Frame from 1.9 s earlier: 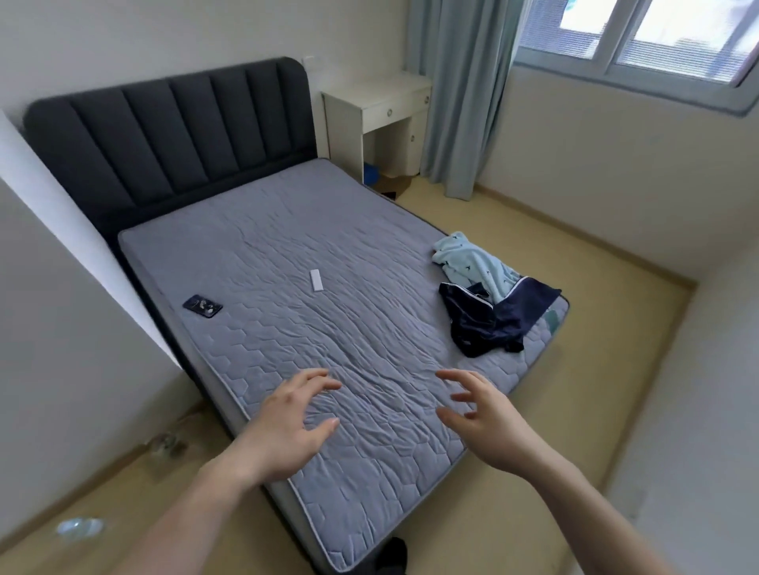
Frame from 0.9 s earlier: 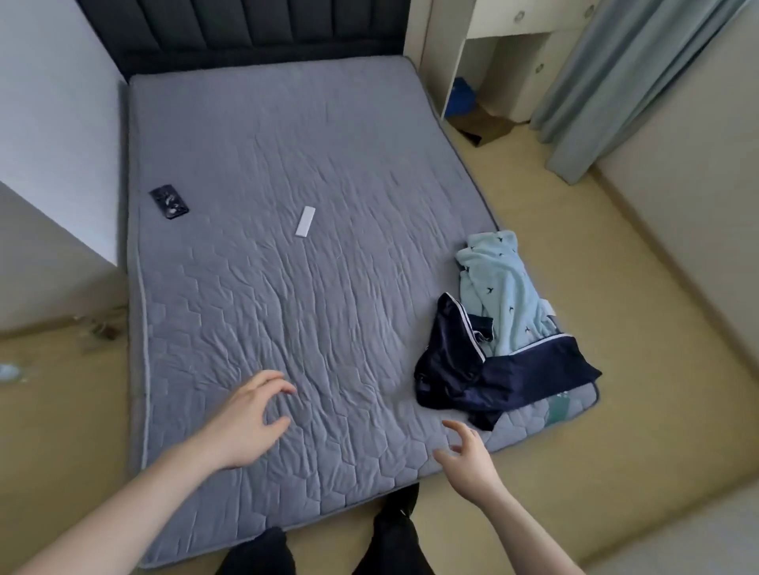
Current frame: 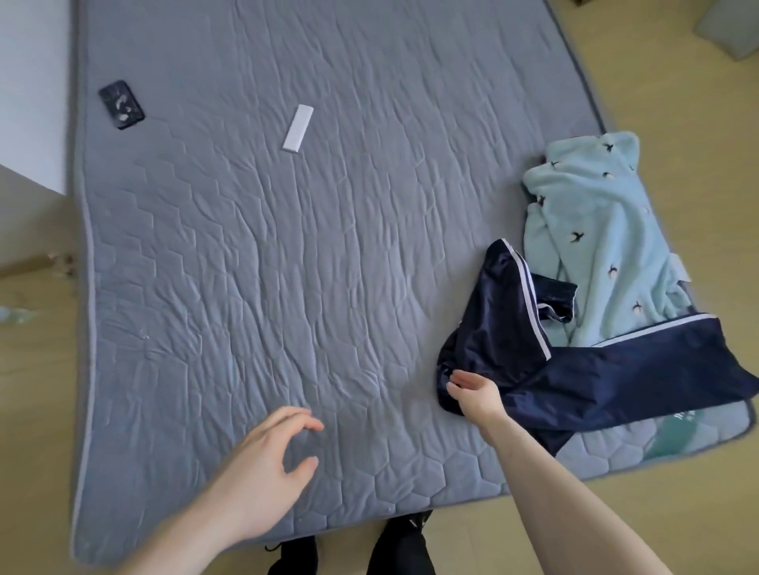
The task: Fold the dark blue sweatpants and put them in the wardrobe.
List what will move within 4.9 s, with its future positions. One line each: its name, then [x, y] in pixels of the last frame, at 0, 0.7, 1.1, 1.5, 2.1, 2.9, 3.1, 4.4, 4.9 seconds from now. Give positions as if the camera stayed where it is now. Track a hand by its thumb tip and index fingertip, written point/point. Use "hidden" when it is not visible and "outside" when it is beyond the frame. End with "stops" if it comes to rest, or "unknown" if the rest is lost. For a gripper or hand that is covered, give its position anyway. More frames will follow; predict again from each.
dark blue sweatpants with white side stripes: [557, 379] [532, 383] [253, 562] outside hidden hidden outside outside outside
left hand: [319, 453]/[327, 430] [295, 495]/[307, 468] outside/[202, 533] outside unknown
right hand: [447, 391]/[455, 379] [424, 416]/[421, 408] outside unknown

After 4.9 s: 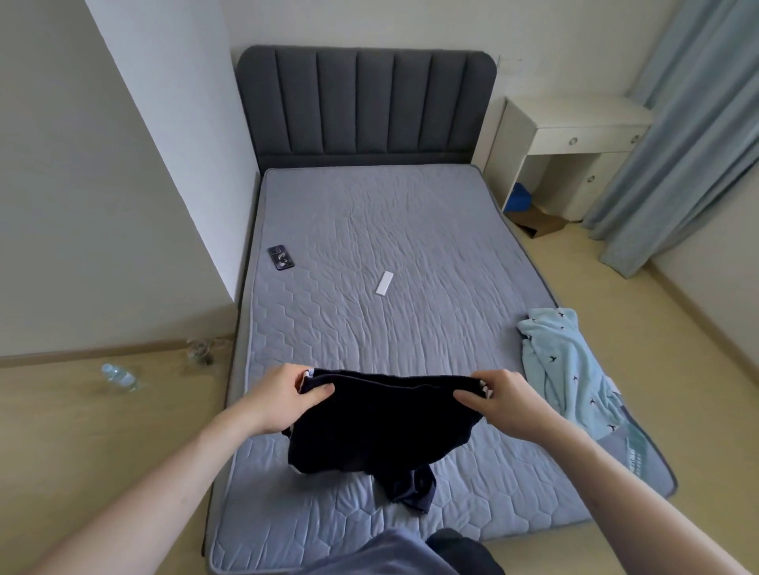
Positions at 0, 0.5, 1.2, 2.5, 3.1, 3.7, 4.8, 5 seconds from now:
dark blue sweatpants with white side stripes: [385, 427] [428, 420] [477, 26] [379, 428] [378, 434] [384, 426] [398, 410] [400, 403]
left hand: [337, 384]/[320, 401] [380, 363]/[372, 367] outside [354, 521]/[348, 518] [350, 551]/[334, 543] [381, 504]/[372, 491] [394, 443]/[386, 436] [381, 405]/[360, 410]
right hand: [455, 392]/[471, 406] [491, 385]/[507, 390] outside [435, 504]/[427, 499] [409, 518]/[403, 498] [426, 507]/[419, 496] [448, 494]/[443, 492] [433, 474]/[436, 470]

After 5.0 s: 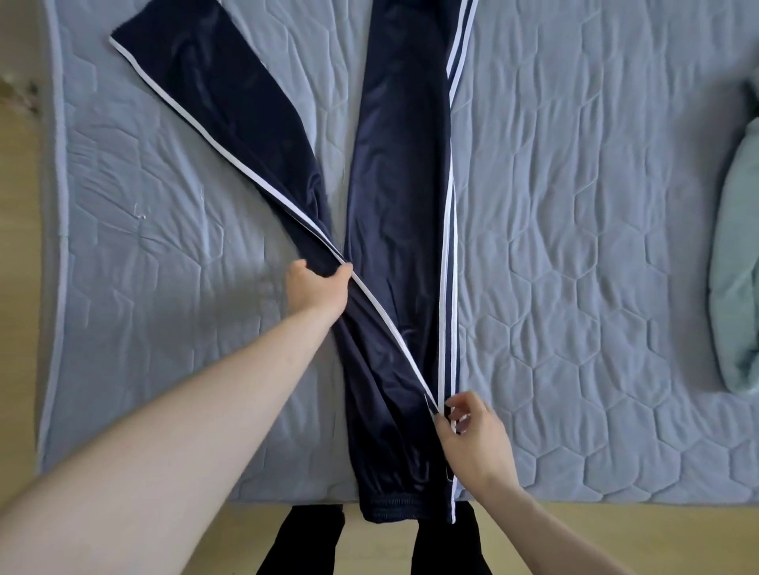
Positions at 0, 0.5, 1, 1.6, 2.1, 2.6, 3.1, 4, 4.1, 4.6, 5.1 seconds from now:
dark blue sweatpants with white side stripes: [391, 261] [394, 246] [389, 210] [381, 222] [388, 211] [368, 191] [381, 153] [390, 157] [391, 158] [403, 172] [394, 170]
left hand: [347, 261]/[306, 263] [325, 195]/[322, 185] [422, 245]/[394, 232] [294, 208]/[261, 190] [317, 215]/[247, 182] [324, 195]/[242, 175] [283, 169]/[242, 176] [275, 174]/[241, 176] [275, 171]/[242, 177] [275, 167]/[237, 176] [296, 177]/[240, 177]
right hand: [439, 416]/[445, 409] [422, 388]/[432, 401] [453, 398]/[452, 413] [396, 235]/[419, 212] [456, 181]/[450, 189] [365, 149]/[367, 97] [441, 13]/[431, 36] outside outside outside [432, 144]/[434, 160]

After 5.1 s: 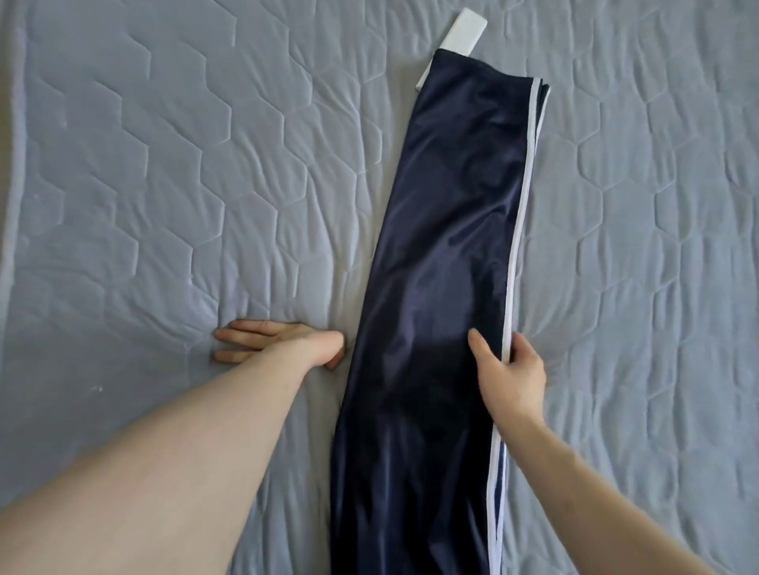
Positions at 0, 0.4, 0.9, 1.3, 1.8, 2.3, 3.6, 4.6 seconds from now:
dark blue sweatpants with white side stripes: [427, 350] [427, 370] [427, 418] [431, 431] [432, 460] [435, 478] [452, 388] outside
left hand: [301, 322]/[232, 326] [334, 364]/[236, 330] [324, 370]/[243, 339] outside outside outside [398, 506]/[347, 456] outside
right hand: [478, 328]/[478, 344] [475, 391]/[466, 405] [481, 473]/[469, 486] outside outside outside [485, 490]/[525, 463] outside

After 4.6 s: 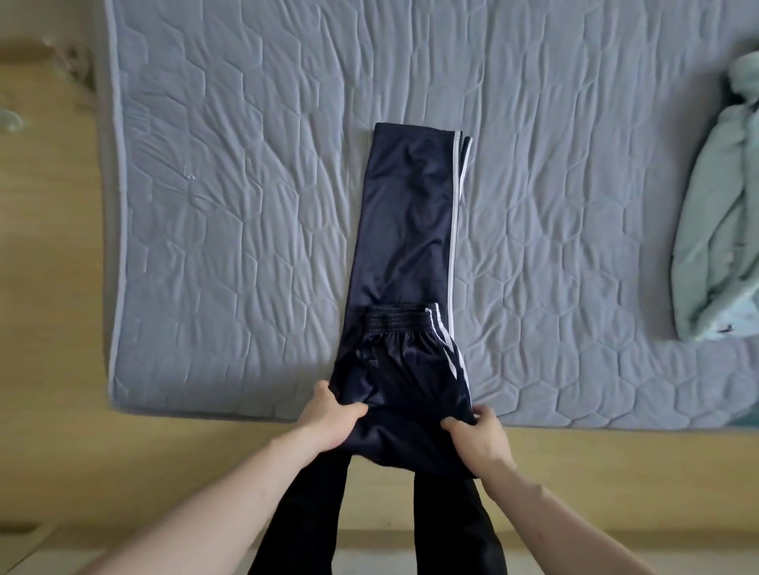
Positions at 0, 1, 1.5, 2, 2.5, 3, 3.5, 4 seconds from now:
dark blue sweatpants with white side stripes: [406, 308] [413, 206] [410, 247] [412, 291] [400, 305] [293, 434] hidden hidden
left hand: [365, 404]/[335, 388] [389, 195]/[351, 191] [425, 294]/[405, 311] [380, 248]/[346, 225] [360, 273]/[349, 272] [135, 367]/[114, 305] unknown
right hand: [445, 424]/[458, 415] [449, 205]/[480, 200] [447, 282]/[467, 284] [457, 285]/[487, 283] [455, 299]/[471, 288] [432, 379]/[458, 339] unknown

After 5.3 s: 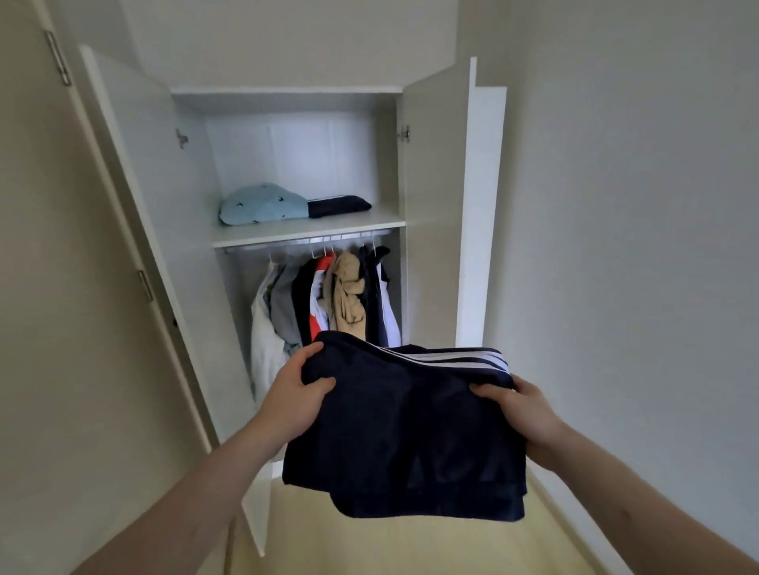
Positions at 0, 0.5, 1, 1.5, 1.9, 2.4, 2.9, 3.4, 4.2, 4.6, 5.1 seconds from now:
dark blue sweatpants with white side stripes: [409, 427] [333, 293] [318, 247] [333, 213] [340, 199] [347, 191] [366, 189] [373, 192] [392, 194] stops
left hand: [330, 375]/[324, 342] [279, 259]/[274, 237] [275, 220]/[272, 203] [298, 192]/[295, 179] [308, 179]/[305, 167] [322, 172]/[318, 162] [341, 177]/[337, 168] [360, 190]/[354, 184] [354, 206]/[355, 196] [347, 209]/[347, 200] [332, 220]/[333, 210]
right hand: [472, 389]/[473, 379] [382, 270]/[385, 266] [357, 229]/[361, 226] [364, 200]/[366, 198] [366, 190]/[369, 187] [369, 177]/[376, 178] [385, 170]/[387, 171] [377, 190]/[384, 182] [386, 200]/[391, 202] [375, 204]/[378, 199] [348, 219]/[350, 211]

